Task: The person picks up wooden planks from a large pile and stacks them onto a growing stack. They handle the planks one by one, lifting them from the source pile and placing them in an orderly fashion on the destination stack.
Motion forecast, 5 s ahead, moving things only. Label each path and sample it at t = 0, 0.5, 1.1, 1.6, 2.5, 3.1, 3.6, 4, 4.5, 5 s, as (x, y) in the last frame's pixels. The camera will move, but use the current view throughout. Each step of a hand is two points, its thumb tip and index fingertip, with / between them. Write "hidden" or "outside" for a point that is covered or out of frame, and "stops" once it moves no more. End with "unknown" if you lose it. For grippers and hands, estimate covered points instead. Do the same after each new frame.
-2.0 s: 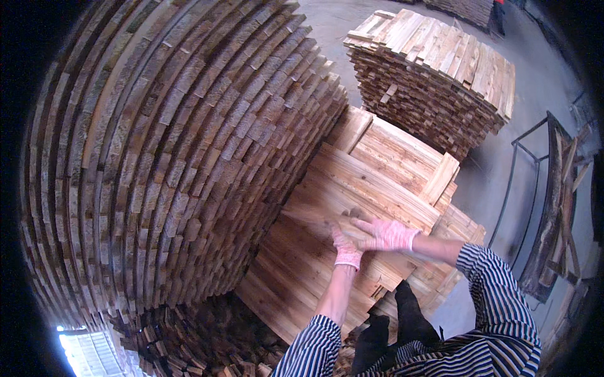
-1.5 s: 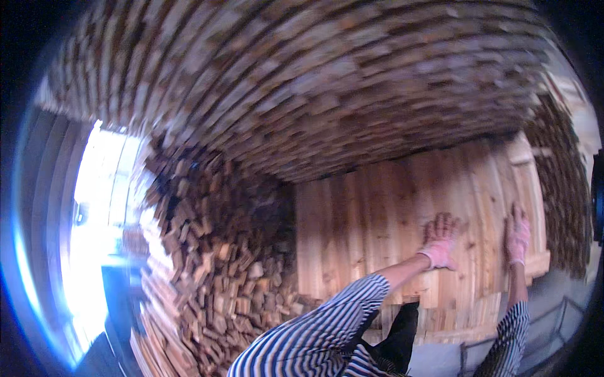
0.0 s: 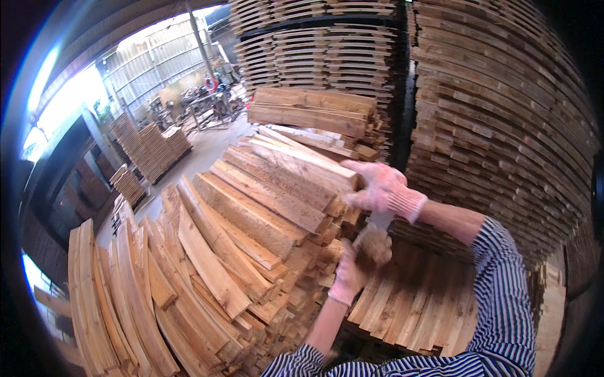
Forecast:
bunch of orange-tan wooden planks: (370, 247) (404, 243) (448, 276) (463, 323) (484, 323) (477, 321) outside (458, 365) (443, 304) (434, 300)
left hand: (343, 245)/(372, 229) (380, 234)/(396, 209) (450, 295)/(448, 277) (467, 299)/(466, 308) (481, 298)/(480, 307) (488, 301)/(484, 312) (481, 337)/(475, 330) (436, 337)/(427, 337) (405, 339)/(398, 339) (357, 350)/(353, 349)
right hand: (347, 204)/(345, 170) (454, 306)/(471, 263) (427, 311)/(440, 287) (491, 319)/(497, 315) (503, 320)/(507, 314) (507, 310)/(512, 305) (463, 374)/(459, 374) (456, 363)/(451, 364) (439, 313)/(450, 301) (424, 281)/(430, 267)

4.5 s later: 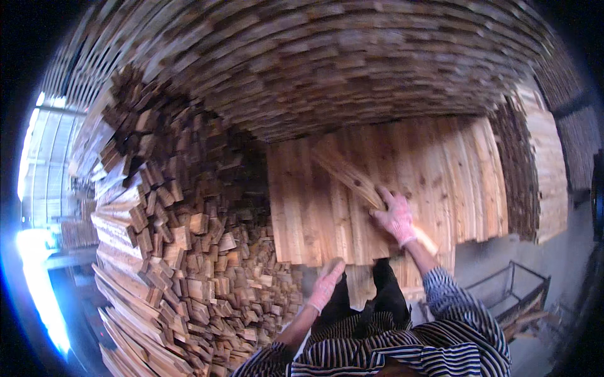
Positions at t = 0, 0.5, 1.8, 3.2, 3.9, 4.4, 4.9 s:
pair of tan wooden planks: hidden (132, 203) (182, 209) (357, 243) (380, 242) stops
long pale wooden plank: hidden (122, 235) (122, 235) (122, 235) (122, 235) (140, 241) (364, 209)
left hand: (342, 264)/(341, 259) (303, 289)/(305, 284) (182, 255)/(197, 220) (362, 251)/(358, 229) (345, 255)/(331, 242) (206, 245)/(216, 218) (329, 214)/(335, 200)
right hand: (375, 212)/(386, 187) (343, 170)/(344, 148) (207, 253)/(221, 225) (467, 233)/(462, 217) (203, 263)/(188, 232) (200, 261)/(181, 233) (375, 240)/(377, 199)

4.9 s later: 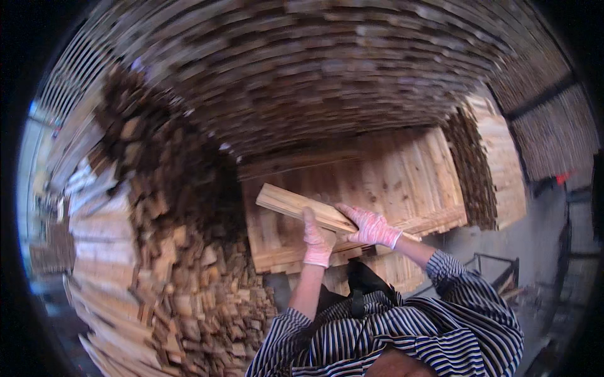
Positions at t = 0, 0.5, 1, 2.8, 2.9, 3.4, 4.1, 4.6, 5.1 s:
long pale wooden plank: (326, 215) (404, 145) (385, 137) hidden hidden hidden hidden hidden hidden
bundle of several wooden planks: hidden hidden hidden (115, 354) (113, 350) outside outside outside (194, 363)
left hand: (293, 226)/(297, 212) (299, 179)/(278, 157) (299, 179)/(282, 159) outside outside outside unknown
right hand: (342, 238)/(337, 203) (399, 154)/(391, 139) (385, 147)/(378, 136) (141, 355)/(110, 336) (140, 354)/(109, 336) outside/(154, 373) (169, 375)/outside outside/(176, 376) (228, 375)/(204, 352)

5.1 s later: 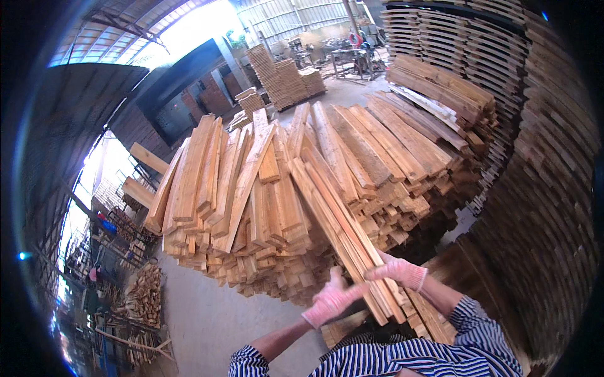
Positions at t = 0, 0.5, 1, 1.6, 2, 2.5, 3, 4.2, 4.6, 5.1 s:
bundle of several wooden planks: (347, 240) (401, 232) (481, 258) (441, 270) (438, 264) (430, 270) (437, 275) (444, 278) stops
left hand: (368, 287)/(339, 267) (395, 262)/(397, 248) (468, 280)/(475, 269) (444, 275)/(435, 258) (440, 266)/(438, 253) (431, 263)/(435, 255) (430, 263)/(439, 267) (417, 301)/(408, 289) (332, 293)/(317, 281) (219, 249)/(210, 251)
right hand: (368, 275)/(361, 251) (416, 288)/(433, 251) (457, 292)/(477, 278) (464, 324)/(484, 331) (454, 305)/(479, 305) (466, 313)/(484, 311) (447, 276)/(460, 281) (437, 253)/(450, 239) (331, 231)/(329, 202) (283, 232)/(288, 199)

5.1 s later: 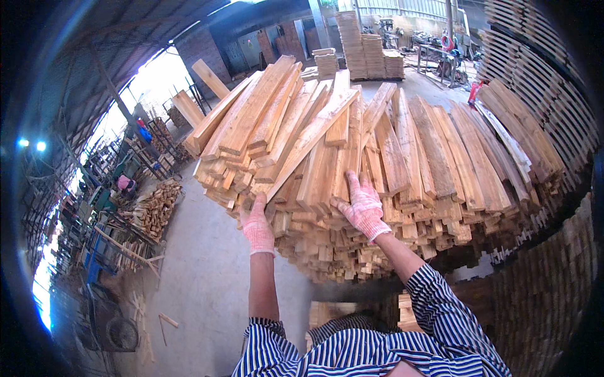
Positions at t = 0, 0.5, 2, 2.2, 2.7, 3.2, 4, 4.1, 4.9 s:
bundle of wide wooden planks: (297, 137) (305, 127) (299, 115) (312, 120) (319, 145) (328, 151) (416, 205) (437, 188) (457, 318)
whitish wooden plank: (347, 146) (355, 145) (377, 184) (388, 184) (385, 204) (354, 128) (488, 187) stops
left hand: (263, 194)/(251, 192) (286, 188)/(268, 155) (303, 121)/(288, 106) (315, 129)/(310, 122) (329, 143)/(313, 140) (336, 146)/(337, 146) (403, 233)/(411, 227) (410, 237)/(419, 233) (469, 308)/(466, 309)
right hand: (334, 201)/(352, 171) (338, 202)/(355, 171) (383, 197)/(361, 194) (388, 201)/(367, 198) (381, 250)/(365, 229) (341, 150)/(361, 129) (429, 283)/(458, 244) (459, 260)/(487, 221) (461, 338)/(472, 346)

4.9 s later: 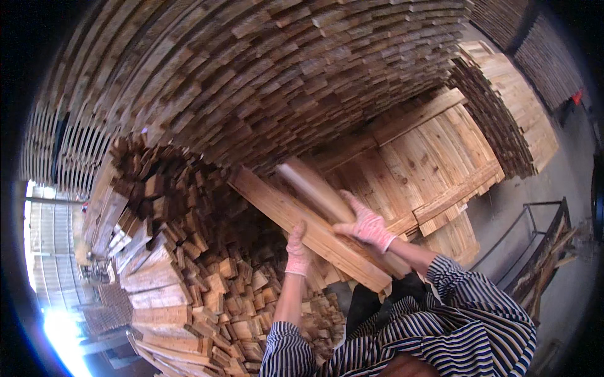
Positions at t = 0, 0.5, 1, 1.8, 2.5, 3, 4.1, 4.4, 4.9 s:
bundle of wide wooden planks: (316, 226) (319, 233) (319, 233) (353, 213) (373, 197) (367, 203) (349, 215) (349, 215) hidden
whitish wooden plank: (159, 297) (159, 297) (159, 297) (159, 297) (159, 297) (159, 297) (159, 297) outside outside
left hand: (298, 224)/(303, 216) (304, 214)/(309, 216) (303, 212)/(307, 211) (334, 207)/(343, 204) (348, 183)/(358, 188) (339, 186)/(351, 190) (328, 280)/(307, 272) outside outside
right hand: (334, 230)/(343, 190) (371, 193)/(377, 172) (386, 185)/(393, 165) (363, 225)/(369, 197) (378, 210)/(386, 184) (367, 195)/(373, 171) (381, 182)/(380, 160) (315, 285)/(296, 269) outside

